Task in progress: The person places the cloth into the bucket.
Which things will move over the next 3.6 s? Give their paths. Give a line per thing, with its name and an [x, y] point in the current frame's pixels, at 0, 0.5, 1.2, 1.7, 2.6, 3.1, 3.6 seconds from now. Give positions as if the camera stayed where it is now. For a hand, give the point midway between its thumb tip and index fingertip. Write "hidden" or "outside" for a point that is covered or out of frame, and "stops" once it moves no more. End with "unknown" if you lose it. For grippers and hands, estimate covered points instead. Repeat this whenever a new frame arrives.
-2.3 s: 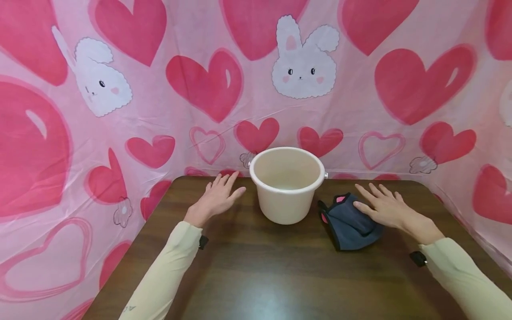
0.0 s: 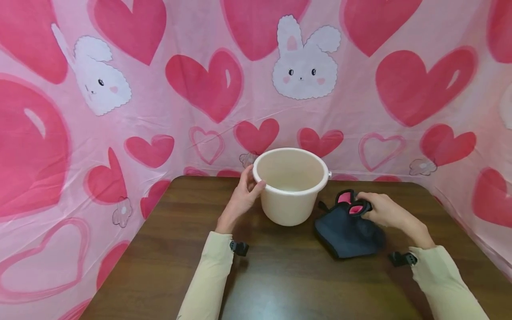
dark blue cloth with pink lining: [349, 228] [349, 208] [355, 168] [358, 140] [321, 141] [306, 167] [291, 186]
right hand: [361, 213] [372, 192] [390, 151] [397, 120] [350, 120] [331, 141] unknown

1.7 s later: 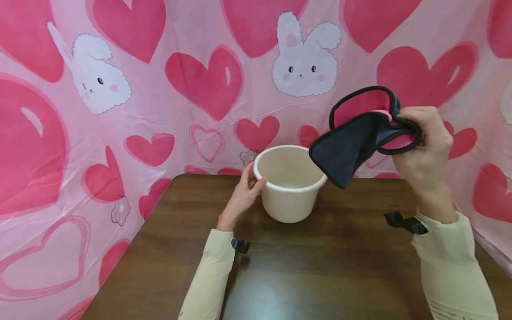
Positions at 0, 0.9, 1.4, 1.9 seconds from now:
dark blue cloth with pink lining: [358, 138] [320, 139] [306, 165] [291, 184]
right hand: [397, 117] [350, 118] [331, 139] unknown

